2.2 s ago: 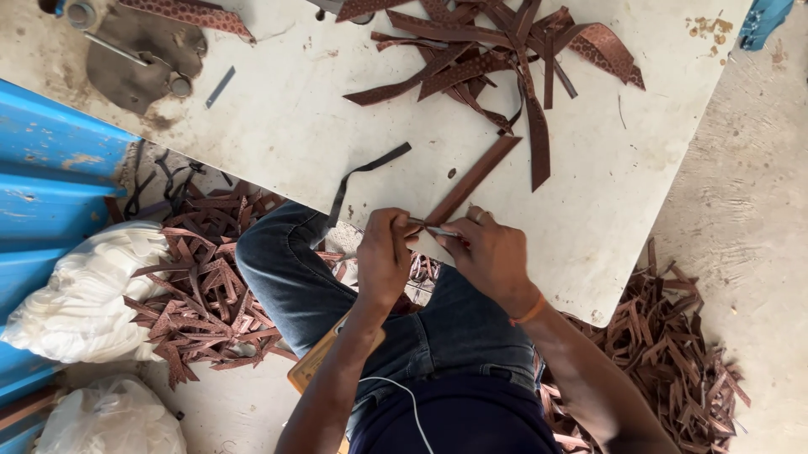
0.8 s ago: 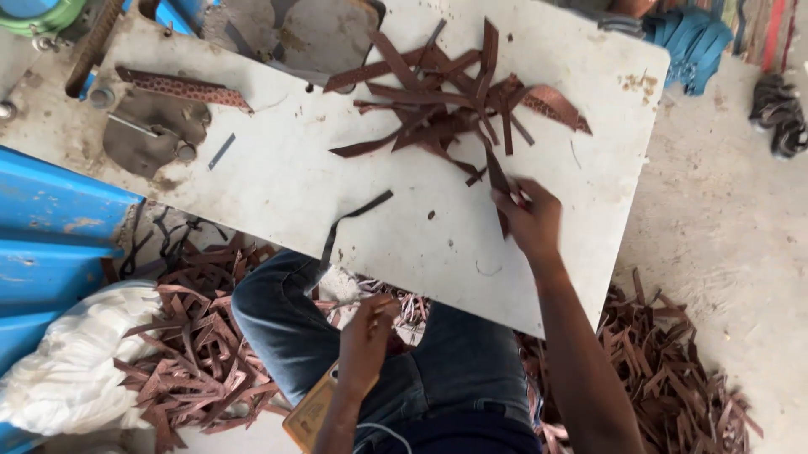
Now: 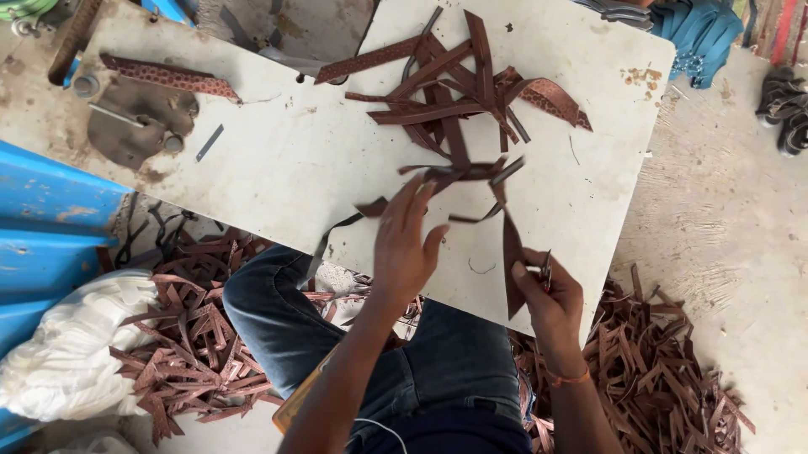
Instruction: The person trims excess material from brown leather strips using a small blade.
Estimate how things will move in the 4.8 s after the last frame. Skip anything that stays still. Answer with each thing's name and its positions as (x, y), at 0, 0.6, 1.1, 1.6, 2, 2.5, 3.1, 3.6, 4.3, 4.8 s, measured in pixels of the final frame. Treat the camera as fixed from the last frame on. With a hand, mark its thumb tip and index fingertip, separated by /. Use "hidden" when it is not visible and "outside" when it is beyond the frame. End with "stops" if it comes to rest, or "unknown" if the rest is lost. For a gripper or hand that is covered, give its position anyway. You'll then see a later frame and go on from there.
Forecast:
small red-handled thread snips: (545, 270) (511, 254) (493, 212) (566, 213) (495, 269) (459, 281) (556, 290) (480, 280) (452, 251) (444, 263)
brown leather V-shaped strap: (439, 172) (472, 176) (496, 177) (401, 188) (324, 212) (207, 264) (388, 244) (371, 246) (372, 241) (387, 225)
brown leather V-shaped strap: (502, 202) (505, 204) (495, 197) (525, 177) stops
thin black strip: (333, 227) (333, 227) (333, 227) (333, 227) (333, 227) (420, 269) hidden hidden hidden hidden
left hand: (445, 221)/(425, 181) (452, 204)/(456, 184) (445, 194)/(449, 178) (386, 201)/(398, 185) (327, 232)/(338, 211) (210, 274)/(213, 251) (405, 264)/(400, 249) (387, 253)/(383, 239) (405, 266)/(401, 254) (407, 258)/(404, 253)
right hand: (520, 270)/(518, 256) (498, 246)/(511, 220) (486, 208)/(489, 194) (553, 196)/(566, 188) (479, 267)/(479, 251) (453, 281)/(447, 259) (539, 276)/(551, 258) (463, 278)/(469, 255) (448, 253)/(449, 236) (424, 265)/(430, 254)

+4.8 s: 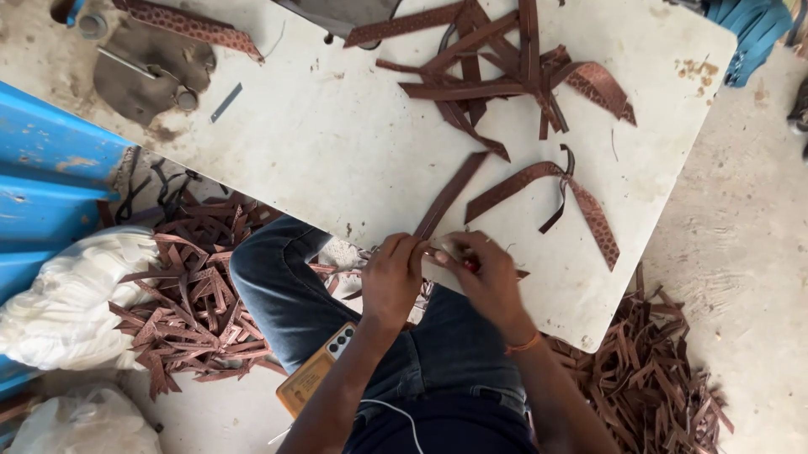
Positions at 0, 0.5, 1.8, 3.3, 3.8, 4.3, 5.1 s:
small red-handled thread snips: (460, 257) (447, 248) (445, 249) (447, 251) (447, 251) (451, 250) (444, 249)

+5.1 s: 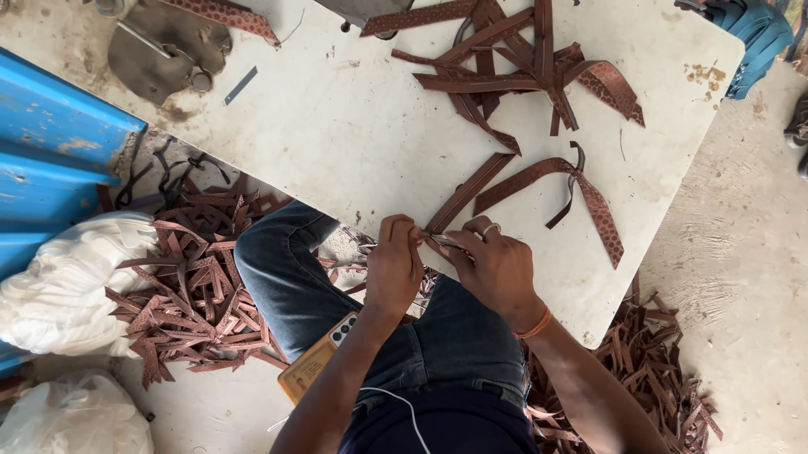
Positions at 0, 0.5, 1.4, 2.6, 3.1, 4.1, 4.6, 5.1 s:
small red-handled thread snips: (447, 241) (444, 242) (442, 240) (442, 237) (436, 239) (447, 254) (460, 338) hidden
brown leather V-shaped strap: (441, 221) (439, 222) (438, 218) (443, 219) (442, 219) (444, 223) (441, 281) (299, 376)
left hand: (415, 230)/(414, 230) (420, 236)/(416, 234) (404, 227)/(409, 229) (406, 229)/(411, 231) (406, 230)/(410, 231) (395, 231)/(403, 234) (306, 262)/(319, 259) (388, 285)/(391, 273)
right hand: (448, 248)/(452, 235) (445, 249)/(451, 239) (443, 246)/(449, 239) (443, 241)/(453, 237) (440, 246)/(448, 238) (435, 265)/(451, 240) (452, 332)/(449, 309) (352, 391)/(340, 347)

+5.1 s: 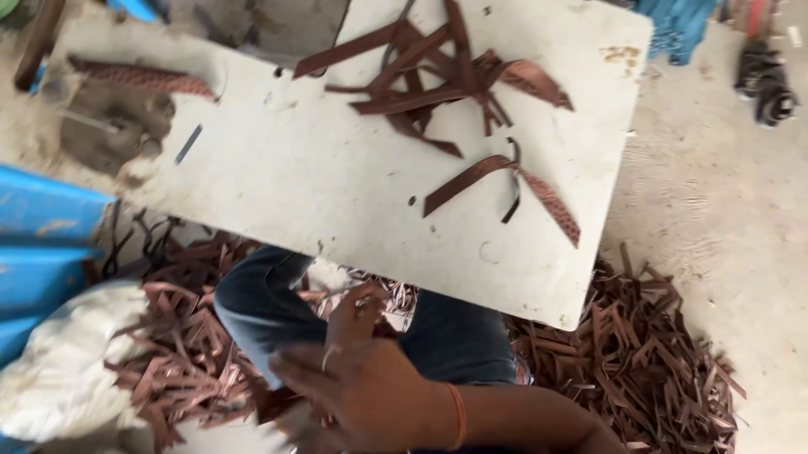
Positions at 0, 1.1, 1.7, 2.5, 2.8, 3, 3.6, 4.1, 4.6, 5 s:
small red-handled thread snips: hidden (564, 244) (522, 279) (483, 261) (494, 254) (449, 248) (441, 245) (432, 265) (453, 265) (430, 252)
brown leather V-shaped strap: (510, 165) (493, 221) (425, 271) (432, 236) (417, 239) (418, 241) (421, 228) stops
left hand: (370, 303)/(371, 291) (348, 277)/(358, 272) (420, 280)/(427, 260) (436, 237)/(424, 233) (415, 253)/(407, 241) (417, 254)/(408, 239) (420, 255)/(413, 243) (417, 261)/(413, 243) (410, 251)/(412, 250) (414, 253)/(411, 252)
right hand: (332, 406)/(310, 365) (535, 227)/(536, 222) (492, 268)/(485, 257) (470, 257)/(473, 236) (470, 253)/(476, 235) (442, 249)/(447, 231) (432, 245)/(445, 237) (420, 265)/(419, 249) (438, 275)/(440, 248) (434, 258)/(431, 245)

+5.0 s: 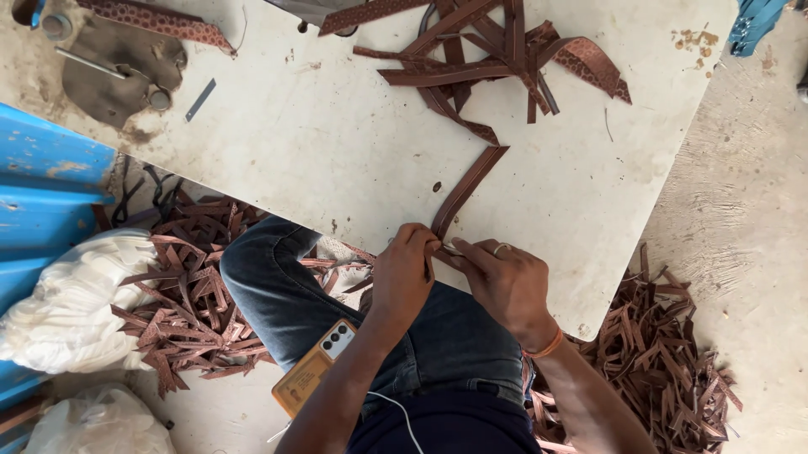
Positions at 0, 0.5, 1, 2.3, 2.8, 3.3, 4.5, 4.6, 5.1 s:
small red-handled thread snips: (454, 250) (450, 249) (456, 246) (446, 246) (450, 245) (450, 242) (439, 248) stops
left hand: (435, 244)/(432, 242) (436, 250)/(433, 242) (429, 240)/(426, 239) (425, 244)/(421, 243) (420, 244)/(419, 240) (416, 249)/(415, 246) (411, 241)/(408, 243) (407, 241)/(407, 244) (402, 239)/(404, 243)
right hand: (458, 257)/(457, 242) (453, 254)/(453, 243) (456, 253)/(458, 238) (450, 250)/(450, 243) (450, 249)/(465, 248) (448, 248)/(458, 243) (441, 255)/(458, 253) stops

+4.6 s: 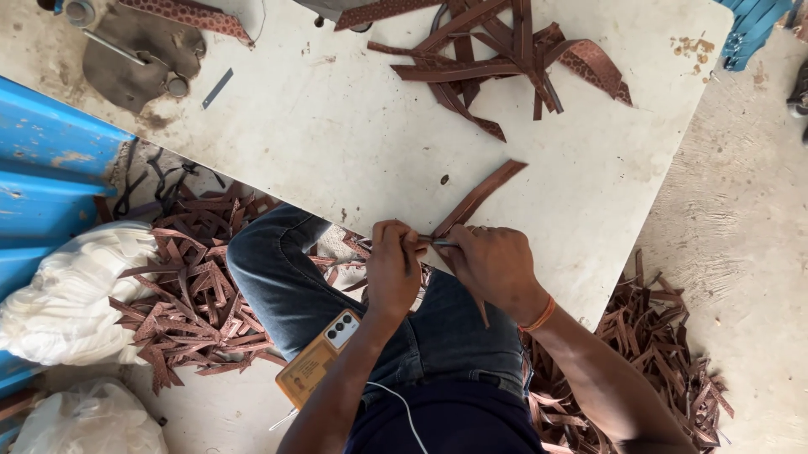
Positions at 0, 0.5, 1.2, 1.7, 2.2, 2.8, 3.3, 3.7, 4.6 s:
small red-handled thread snips: (442, 241) (443, 243) (479, 274) (509, 158) (520, 191) (537, 270) (464, 214) (445, 261) (459, 248)
brown leather V-shaped strap: (448, 228) (451, 234) (471, 237) (129, 353) hidden hidden hidden hidden hidden
brown leather V-shaped strap: (519, 66) (519, 66) (519, 66) (519, 66) (501, 153) (435, 246) (427, 235) (432, 231) (437, 226)
left hand: (412, 237)/(411, 239) (407, 234)/(409, 238) (313, 279)/(319, 273) (380, 290)/(375, 273) (408, 275)/(418, 265) (443, 238)/(420, 221) (420, 241)/(414, 232) (420, 261)/(427, 236) (428, 239)/(431, 234)
right hand: (444, 248)/(463, 249) (445, 250)/(462, 249) (461, 272)/(464, 255) (483, 161)/(484, 140) (490, 185)/(494, 183) (516, 252)/(518, 245) (448, 219)/(471, 223) (428, 262)/(438, 259) (455, 253)/(458, 235)

